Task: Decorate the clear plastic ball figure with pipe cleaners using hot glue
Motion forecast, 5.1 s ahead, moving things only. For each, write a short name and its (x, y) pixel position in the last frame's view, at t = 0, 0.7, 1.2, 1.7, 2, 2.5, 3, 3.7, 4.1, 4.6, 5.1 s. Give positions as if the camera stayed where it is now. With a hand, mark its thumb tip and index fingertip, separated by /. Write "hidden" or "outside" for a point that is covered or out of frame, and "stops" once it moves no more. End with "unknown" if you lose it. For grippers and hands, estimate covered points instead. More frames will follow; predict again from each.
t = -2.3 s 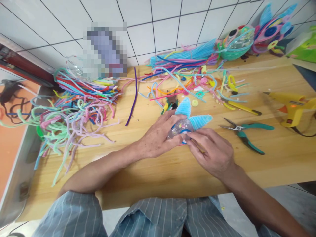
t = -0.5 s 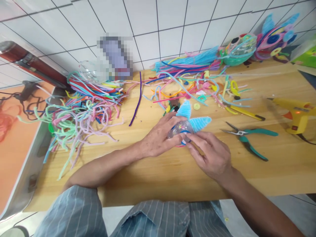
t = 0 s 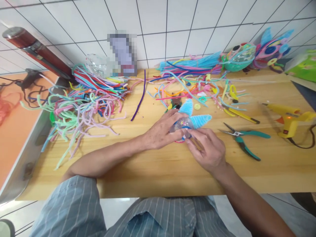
clear plastic ball figure with blue ears: (182, 126) (182, 128) (182, 129) (183, 130) (182, 130) (181, 128) (181, 128) (181, 128) (181, 129) (179, 128) (176, 129)
left hand: (187, 132)/(190, 119) (186, 132)/(189, 119) (185, 136)/(190, 120) (184, 137)/(190, 121) (186, 133)/(189, 121) (181, 129)/(183, 117) (181, 129)/(182, 116) (181, 127)/(181, 115) (182, 126)/(180, 115) (183, 130)/(182, 115) (178, 130)/(173, 115)
right hand: (189, 138)/(187, 131) (190, 137)/(187, 132) (190, 137)/(186, 133) (191, 138)/(188, 134) (190, 138)/(188, 136) (194, 138)/(189, 136) (193, 139)/(187, 135) (192, 140)/(185, 135) (192, 140)/(185, 136) (191, 140)/(185, 136) (188, 141)/(182, 137)

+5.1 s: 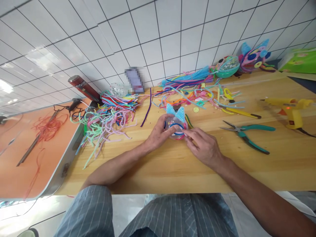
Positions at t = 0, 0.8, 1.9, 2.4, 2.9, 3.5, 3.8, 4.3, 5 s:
left hand: (178, 127)/(173, 117) (173, 140)/(168, 121) (183, 133)/(184, 110) (180, 133)/(181, 111) (179, 132)/(180, 114) (184, 117)/(184, 117) (182, 127)/(189, 117) (182, 130)/(188, 128) (184, 125)/(187, 116)
right hand: (188, 136)/(182, 132) (179, 140)/(181, 128) (181, 138)/(184, 127) (194, 130)/(187, 129) (195, 130)/(186, 128) (194, 130)/(185, 129) (194, 130)/(185, 129) (193, 130)/(185, 129) (197, 129)/(201, 119)

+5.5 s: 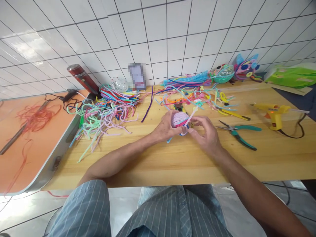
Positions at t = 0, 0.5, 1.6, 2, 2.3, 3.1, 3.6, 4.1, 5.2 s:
green-handled pliers: (237, 132) (237, 132) (237, 132) (237, 132) (237, 132) (237, 132) (237, 132) (237, 132) (243, 137)
pale pink pipe cleaner piece: (192, 115) (197, 119) (200, 128) (200, 128) (200, 128) (191, 141) (193, 135) (193, 133) (198, 134)
right hand: (188, 129)/(189, 119) (187, 125)/(189, 124) (190, 128)/(191, 131) (189, 129)/(190, 131) (189, 128)/(190, 131) (187, 135)/(186, 137) (180, 136)/(187, 117) (186, 138)/(188, 120) (243, 142)/(243, 134)

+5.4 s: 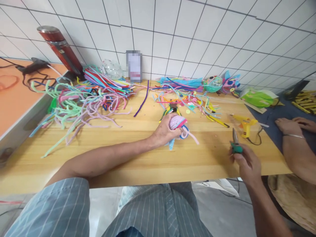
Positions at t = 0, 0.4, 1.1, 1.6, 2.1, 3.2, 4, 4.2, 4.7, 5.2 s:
green-handled pliers: (236, 146) (228, 148) (201, 150) (195, 142) (193, 142) (193, 143) (191, 141) (200, 140) (213, 136) (214, 137)
pale pink pipe cleaner piece: (193, 136) (192, 135) (193, 137) (196, 141) (200, 144) (197, 146) (195, 147) (202, 134) (196, 125) (193, 143)
left hand: (183, 130)/(178, 116) (182, 130)/(178, 116) (183, 131)/(178, 116) (182, 135)/(180, 119) (184, 138)/(181, 120) (185, 140)/(181, 120) (184, 140)/(181, 120) (184, 136)/(179, 118) (183, 133)/(178, 116) (181, 134)/(178, 116)
right hand: (230, 152)/(227, 145) (227, 153)/(230, 141) (199, 151)/(204, 139) (192, 145)/(197, 133) (191, 145)/(194, 134) (190, 145)/(194, 133) (191, 144)/(193, 135) (194, 143)/(197, 131) (206, 137)/(212, 130) (189, 134)/(185, 135)

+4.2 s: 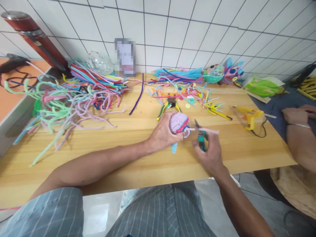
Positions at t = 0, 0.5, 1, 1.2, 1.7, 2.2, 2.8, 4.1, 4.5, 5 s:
clear plastic ball figure with blue ears: (179, 124) (177, 122) (178, 123) (178, 123) (178, 123) (178, 124) (175, 118) (173, 108) stops
green-handled pliers: (201, 136) (215, 130) stops
pale pink pipe cleaner piece: (204, 130) (197, 121) (194, 141) (221, 115) (246, 83) hidden hidden hidden hidden hidden
left hand: (185, 133)/(178, 114) (183, 130)/(176, 111) (180, 131)/(177, 112) (182, 131)/(177, 112) (179, 131)/(177, 112) (179, 131)/(177, 112) (179, 127)/(172, 107) (178, 116)/(171, 99) stops
right hand: (195, 139)/(199, 127) (208, 132)/(214, 124) (189, 131)/(185, 132) (211, 116)/(207, 122) (232, 89)/(235, 90) (215, 98)/(216, 92) (184, 123)/(185, 118) (179, 113)/(181, 107) stops

